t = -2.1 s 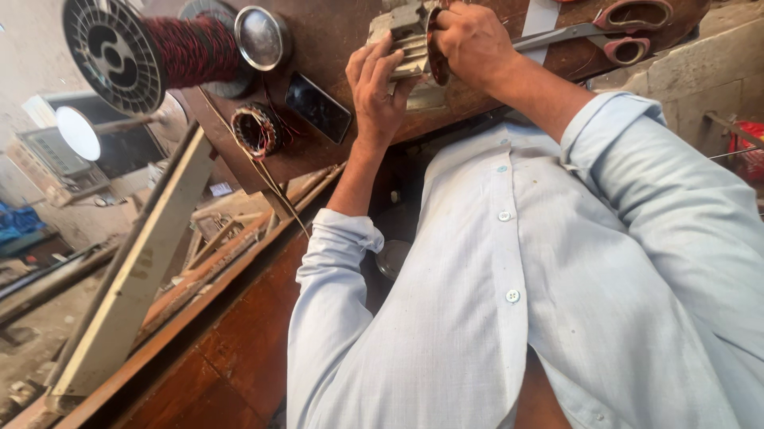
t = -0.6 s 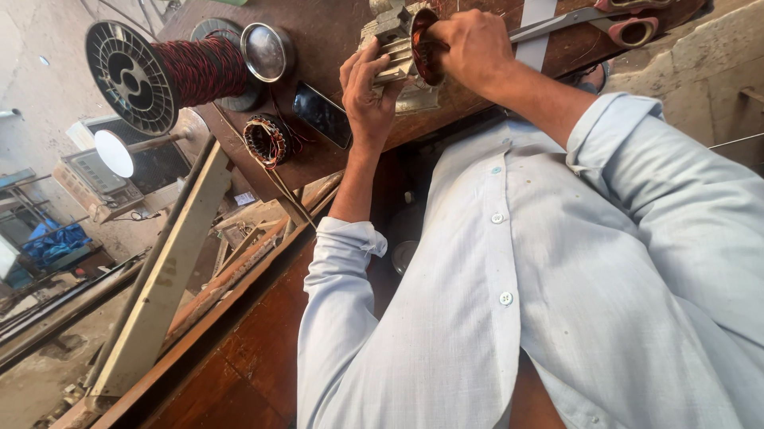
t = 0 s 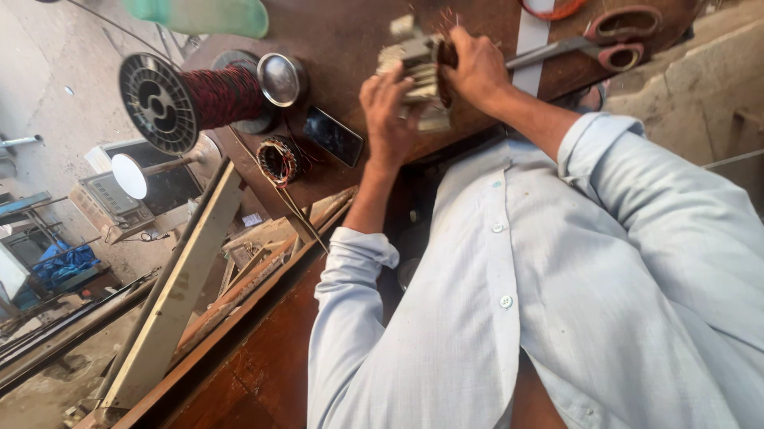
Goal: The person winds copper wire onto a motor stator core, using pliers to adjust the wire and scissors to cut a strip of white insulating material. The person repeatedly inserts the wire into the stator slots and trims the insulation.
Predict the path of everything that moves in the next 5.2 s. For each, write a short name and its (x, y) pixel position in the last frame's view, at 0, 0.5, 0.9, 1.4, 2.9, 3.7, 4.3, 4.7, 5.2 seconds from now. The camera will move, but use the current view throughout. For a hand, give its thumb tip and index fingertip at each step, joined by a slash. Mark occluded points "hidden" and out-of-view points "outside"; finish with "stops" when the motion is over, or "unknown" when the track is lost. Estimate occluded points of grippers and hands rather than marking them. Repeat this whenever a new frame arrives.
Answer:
ribbed metal motor stator housing: (418, 74) (434, 95) (439, 94) (438, 94) (420, 105) (424, 120) (441, 131) (443, 134) (439, 107)
left hand: (431, 99)/(411, 81) (401, 85)/(396, 63) (416, 88)/(410, 70) (416, 88)/(406, 75) (410, 107)/(398, 73) (406, 120)/(390, 107) (466, 152)/(453, 127) (467, 156)/(458, 140) (455, 148)/(451, 142)
right hand: (441, 70)/(452, 50) (461, 80)/(468, 64) (459, 80)/(464, 68) (461, 82)/(460, 68) (444, 109)/(421, 101) (450, 86)/(438, 73) (473, 143)/(457, 111) (465, 123)/(434, 107) (500, 139)/(487, 126)

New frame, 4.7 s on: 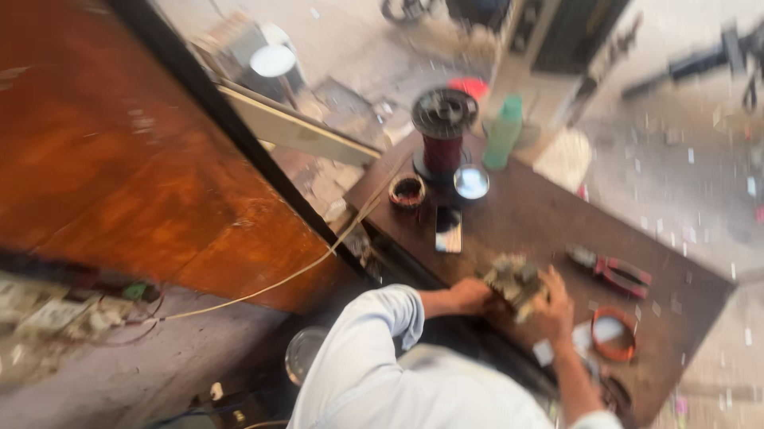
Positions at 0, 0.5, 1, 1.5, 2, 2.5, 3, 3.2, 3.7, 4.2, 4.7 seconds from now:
ribbed metal motor stator housing: (514, 286) (523, 276) (518, 275) (521, 277) (526, 260) (534, 263) (523, 255) (522, 255) (509, 258) (520, 256) (523, 250)
left hand: (502, 310)/(503, 300) (506, 299)/(503, 295) (498, 299)/(499, 295) (495, 298)/(499, 295) (503, 309)/(490, 281) (539, 259)/(532, 246) (533, 326)/(541, 305) (534, 312)/(529, 275) (522, 297)/(512, 278) (526, 307)/(518, 282) (516, 244)/(503, 226)
right hand: (540, 295)/(541, 271) (544, 322)/(547, 309) (494, 319)/(494, 311) (495, 318)/(499, 315) (540, 272)/(552, 267) (507, 301)/(524, 292) (529, 296)/(530, 276) (532, 290)/(531, 277) (536, 290)/(531, 288) (532, 295)/(535, 285) (524, 285)/(522, 275)

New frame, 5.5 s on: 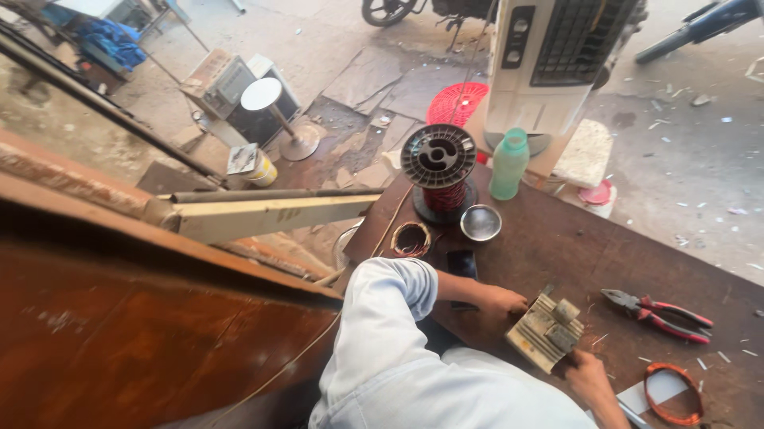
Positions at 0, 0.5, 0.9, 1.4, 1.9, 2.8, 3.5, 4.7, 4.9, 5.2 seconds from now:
ribbed metal motor stator housing: (546, 332) (546, 345) (548, 342) (553, 342) (547, 341) (547, 348) (549, 344) (557, 344) stops
left hand: (511, 317)/(533, 317) (512, 326)/(532, 327) (517, 329)/(532, 327) (523, 329)/(545, 325) (515, 328)/(529, 324) (512, 323)/(533, 324) (525, 328)/(539, 323) (541, 335)/(547, 327) stops
right hand: (564, 362)/(556, 349) (562, 374)/(555, 358) (570, 375)/(562, 355) (567, 380)/(568, 367) (558, 379)/(555, 371) (552, 377)/(560, 372) (558, 380)/(560, 376) (572, 365)/(564, 364) (576, 359)/(569, 358) (573, 357)/(571, 352)

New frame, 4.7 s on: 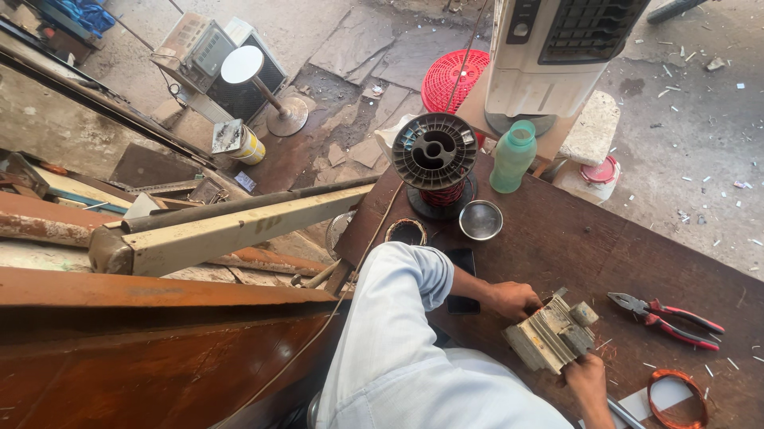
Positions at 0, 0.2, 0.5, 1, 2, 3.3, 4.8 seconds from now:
left hand: (534, 325)/(541, 316) (537, 323)/(541, 315) (535, 323)/(538, 315) (533, 319)/(543, 313) (531, 325)/(536, 320) (532, 324)/(539, 320) (518, 322)/(522, 321)
right hand: (565, 355)/(557, 354) (569, 348)/(562, 347) (566, 346)/(563, 340) (565, 354)/(565, 348) (552, 363)/(547, 361) (552, 352)/(542, 349) (544, 357)/(536, 356)

